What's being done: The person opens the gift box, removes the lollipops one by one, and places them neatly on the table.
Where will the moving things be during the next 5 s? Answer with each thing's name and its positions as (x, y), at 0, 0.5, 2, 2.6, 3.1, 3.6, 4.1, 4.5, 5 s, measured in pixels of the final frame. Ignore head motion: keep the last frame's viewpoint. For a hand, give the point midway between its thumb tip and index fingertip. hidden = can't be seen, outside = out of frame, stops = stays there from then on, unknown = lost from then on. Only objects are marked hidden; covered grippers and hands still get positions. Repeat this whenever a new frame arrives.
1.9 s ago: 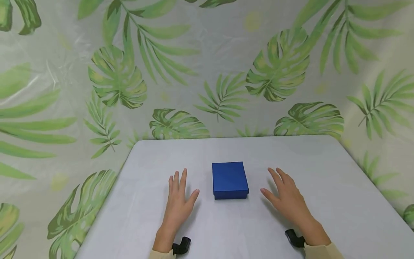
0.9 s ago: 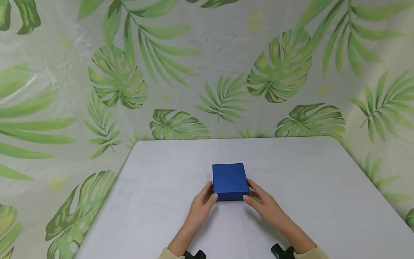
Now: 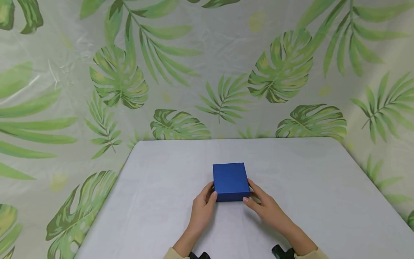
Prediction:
blue gift box lid: (231, 179) (231, 179) (228, 174) (219, 170) (203, 168) (188, 172) (179, 177) (175, 180) (173, 186)
left hand: (217, 185) (217, 185) (214, 181) (201, 177) (185, 174) (171, 175) (161, 177) (161, 179) (159, 183)
right hand: (247, 187) (247, 187) (246, 184) (238, 177) (224, 175) (212, 177) (202, 181) (194, 184) (190, 189)

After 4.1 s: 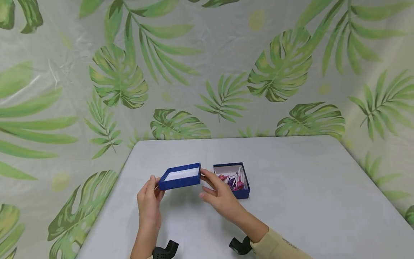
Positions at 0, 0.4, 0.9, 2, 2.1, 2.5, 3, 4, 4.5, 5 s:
blue gift box lid: (180, 176) (176, 179) (174, 185) stops
left hand: (162, 176) (162, 178) (160, 183) (162, 180) (161, 180) (165, 177) (188, 172) (220, 178) stops
right hand: (203, 180) (196, 183) (191, 188) (191, 190) (191, 189) (190, 185) (209, 171) (219, 170) stops

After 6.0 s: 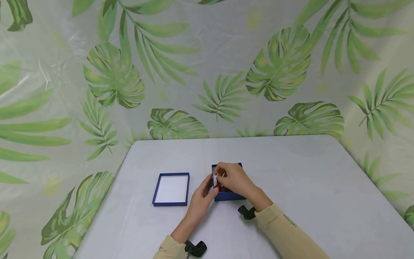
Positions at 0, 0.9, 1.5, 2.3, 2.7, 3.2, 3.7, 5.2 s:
red lollipop: (219, 187) (220, 179) (230, 167) (243, 163) (249, 166) (248, 171) stops
right hand: (219, 176) (225, 167) (238, 158) (253, 154) (258, 157) (257, 161) (259, 164) (259, 168)

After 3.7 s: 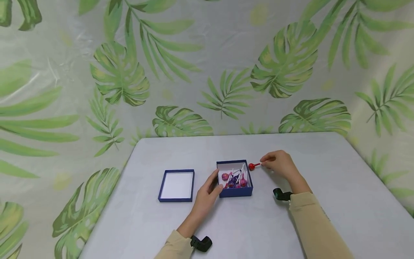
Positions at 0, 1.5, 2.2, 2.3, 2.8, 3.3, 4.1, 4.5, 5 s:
right hand: (263, 162) (263, 166) (264, 167) (264, 166) (268, 163) (257, 162) (243, 170) (241, 172) (240, 174)

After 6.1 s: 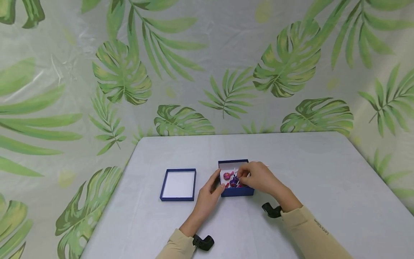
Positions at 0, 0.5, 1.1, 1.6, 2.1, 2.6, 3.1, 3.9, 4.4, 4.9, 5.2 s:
purple lollipop: (235, 180) (235, 180) (237, 180) (238, 178) (238, 173) (246, 166) (254, 165) (255, 171) stops
right hand: (242, 178) (241, 180) (244, 176) (246, 171) (249, 166) (258, 160) (266, 158) (266, 164) (267, 166) (270, 168) (271, 169)

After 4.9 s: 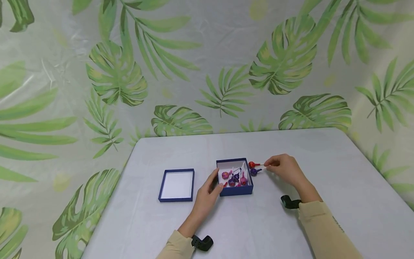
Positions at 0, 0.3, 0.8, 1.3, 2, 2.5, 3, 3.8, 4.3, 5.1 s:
right hand: (268, 166) (269, 168) (269, 170) (269, 170) (270, 163) (264, 161) (255, 162) (242, 170) stops

